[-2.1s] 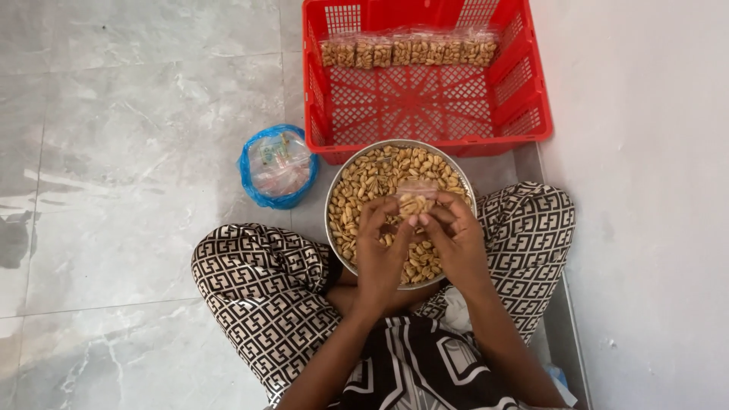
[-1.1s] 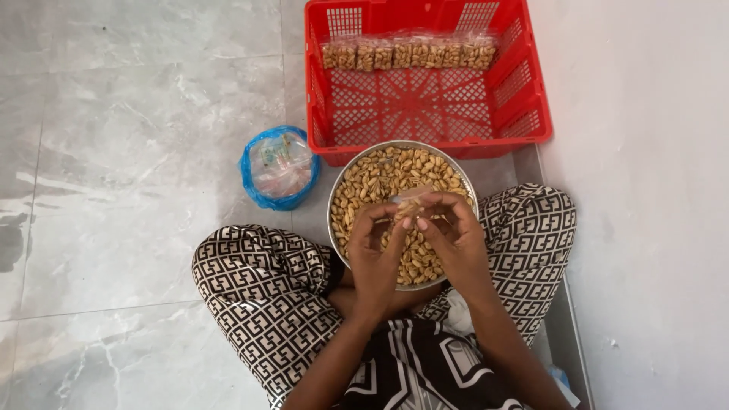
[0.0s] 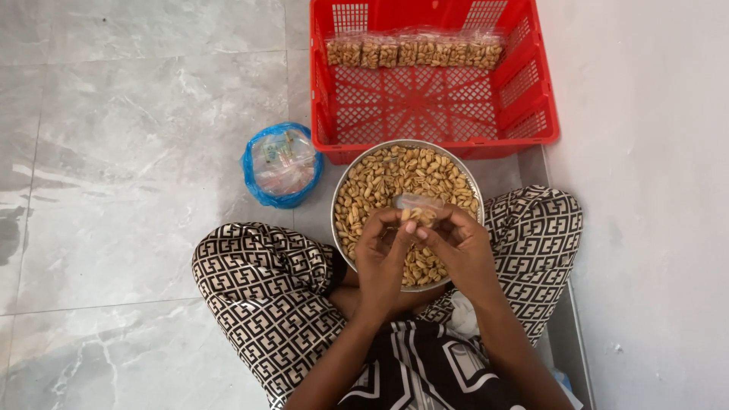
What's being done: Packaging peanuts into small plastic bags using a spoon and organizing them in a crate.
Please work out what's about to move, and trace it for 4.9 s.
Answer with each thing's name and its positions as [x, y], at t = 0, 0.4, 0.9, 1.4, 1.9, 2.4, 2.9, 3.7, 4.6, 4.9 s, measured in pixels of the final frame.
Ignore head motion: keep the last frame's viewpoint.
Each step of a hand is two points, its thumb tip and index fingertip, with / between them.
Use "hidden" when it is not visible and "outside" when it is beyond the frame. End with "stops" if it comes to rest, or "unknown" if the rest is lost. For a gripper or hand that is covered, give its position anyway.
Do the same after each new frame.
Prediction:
small clear zip bag of peanuts: [418, 212] [423, 220] [418, 228] [419, 226] [416, 221] [415, 230] [415, 224] [417, 218] [431, 201] [419, 215]
left hand: [417, 224]/[413, 215] [424, 228]/[415, 212] [419, 225]/[416, 229] [409, 220]/[417, 224] [412, 221]/[404, 199] [413, 222]/[413, 221] [418, 229]/[416, 218] [420, 236]/[414, 221] [420, 226]/[414, 202] [415, 224]/[409, 215]
right hand: [419, 228]/[422, 219] [443, 213]/[442, 216] [428, 220]/[425, 223] [434, 214]/[423, 220] [417, 223]/[418, 209] [421, 221]/[417, 223] [426, 217]/[419, 221] [423, 217]/[418, 211] [431, 216]/[428, 202] [420, 222]/[423, 211]

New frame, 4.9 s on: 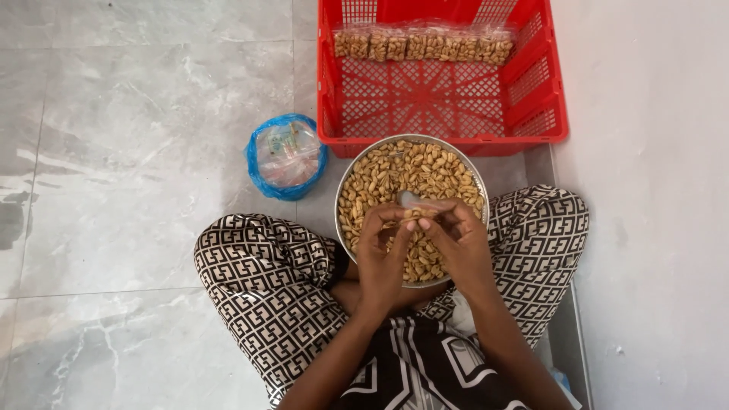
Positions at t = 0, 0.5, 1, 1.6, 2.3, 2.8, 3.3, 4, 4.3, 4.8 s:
small clear zip bag of peanuts: [420, 212] [416, 206] [411, 192] [416, 208] [427, 200] [419, 205] [414, 207] [409, 203] [411, 208] [413, 197]
left hand: [416, 220]/[410, 211] [410, 221]/[405, 211] [426, 226]/[418, 209] [417, 225]/[412, 213] [421, 229]/[417, 208] [412, 222]/[406, 213] [406, 223]/[402, 211] [410, 220]/[404, 213] [407, 216]/[402, 206] [399, 218]/[397, 201]
right hand: [421, 218]/[424, 207] [416, 225]/[420, 227] [419, 223]/[417, 205] [419, 221]/[416, 212] [415, 220]/[415, 197] [418, 221]/[417, 208] [413, 225]/[419, 233] [417, 215]/[414, 228] [418, 212]/[419, 213] [420, 211]/[419, 201]

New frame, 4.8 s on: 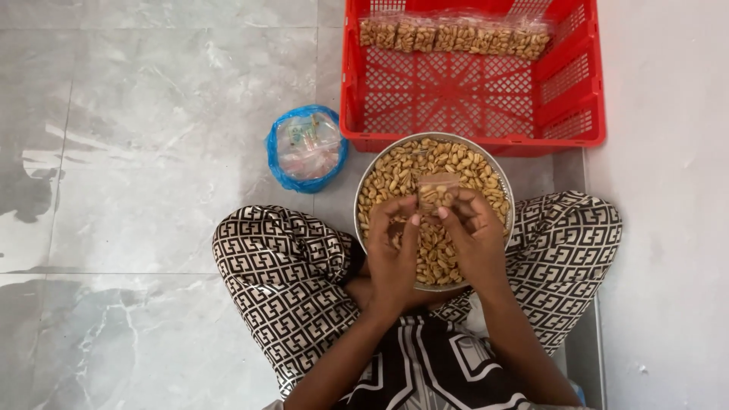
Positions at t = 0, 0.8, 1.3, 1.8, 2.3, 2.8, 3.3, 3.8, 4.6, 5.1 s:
small clear zip bag of peanuts: [436, 194] [440, 196] [423, 198] [442, 195] [432, 198] [423, 201] [421, 207] [431, 209] [435, 199] [428, 205]
left hand: [420, 214]/[419, 197] [435, 216]/[428, 201] [424, 216]/[415, 202] [429, 214]/[419, 197] [430, 214]/[420, 198] [423, 217]/[417, 205] [419, 219]/[417, 209] [430, 220]/[427, 208] [430, 210]/[426, 198] [425, 213]/[424, 204]
right hand: [442, 207]/[442, 197] [441, 210]/[437, 209] [438, 208]/[441, 196] [444, 206]/[437, 200] [432, 215]/[427, 221] [429, 220]/[428, 226] [420, 229]/[424, 254] [433, 225]/[434, 247] [434, 216]/[434, 206] [426, 219]/[436, 217]

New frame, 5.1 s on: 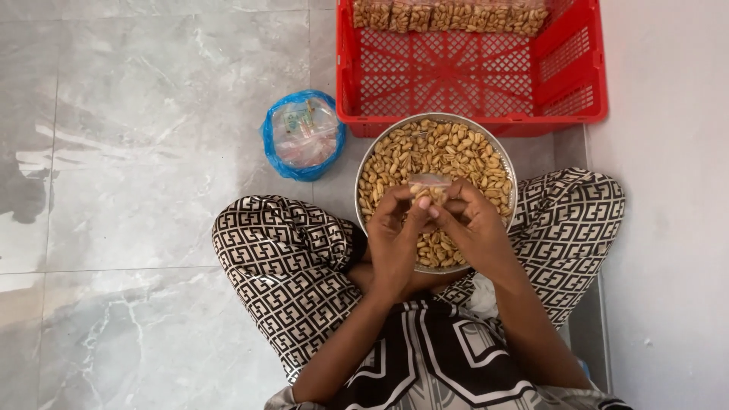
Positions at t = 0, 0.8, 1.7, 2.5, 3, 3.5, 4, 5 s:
small clear zip bag of peanuts: [429, 190] [424, 203] [426, 206] [427, 208] [417, 192] [423, 193] [421, 200] [420, 211]
left hand: [427, 198]/[426, 189] [436, 202]/[430, 190] [414, 194]/[432, 197] [410, 194]/[429, 194] [408, 193]/[412, 166] [413, 184]/[415, 186] [417, 188]/[423, 197] [405, 193]/[409, 201]
right hand: [428, 204]/[438, 202] [438, 195]/[436, 198] [424, 191]/[425, 186] [447, 182]/[423, 186] [421, 189]/[421, 171] [434, 184]/[419, 179] [430, 183]/[424, 193] [429, 195]/[421, 197]

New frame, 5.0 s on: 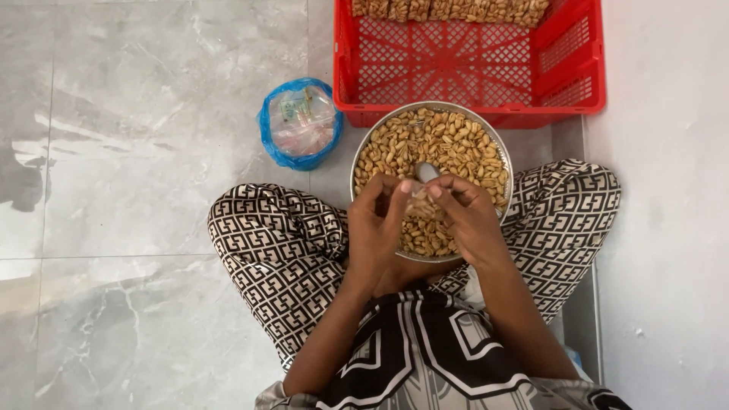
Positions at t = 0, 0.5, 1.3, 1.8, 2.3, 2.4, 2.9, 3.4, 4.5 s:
left hand: [406, 182]/[410, 191] [393, 179]/[403, 203] [397, 184]/[405, 211] [397, 185]/[403, 213] [402, 187]/[407, 216] [403, 188]/[409, 216] [409, 190]/[411, 218] [409, 190]/[408, 215] [425, 209]/[406, 210]
right hand: [430, 185]/[422, 188] [428, 184]/[437, 220] [429, 188]/[433, 218] [438, 180]/[443, 216] [425, 191]/[430, 223] [428, 191]/[430, 225] [428, 195]/[415, 222] [418, 203]/[419, 231] [428, 194]/[421, 183]

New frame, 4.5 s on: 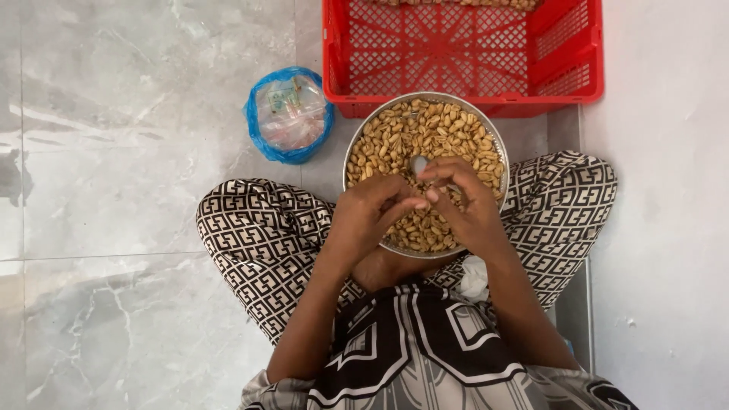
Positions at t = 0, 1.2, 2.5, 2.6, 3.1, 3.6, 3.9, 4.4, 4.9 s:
left hand: [424, 203]/[404, 205] [433, 222]/[435, 190] [423, 200]/[420, 184] [420, 198]/[416, 184] [428, 195]/[422, 186] [424, 191]/[422, 187] [432, 188]/[426, 183] [414, 175]/[416, 182] [403, 175]/[407, 180]
right hand: [426, 188]/[419, 177] [440, 174]/[441, 181] [464, 170]/[462, 171] [458, 173]/[458, 169] [449, 180]/[448, 182] [449, 180]/[448, 183] [445, 180]/[442, 183] [443, 176]/[440, 178] [441, 180]/[436, 181]

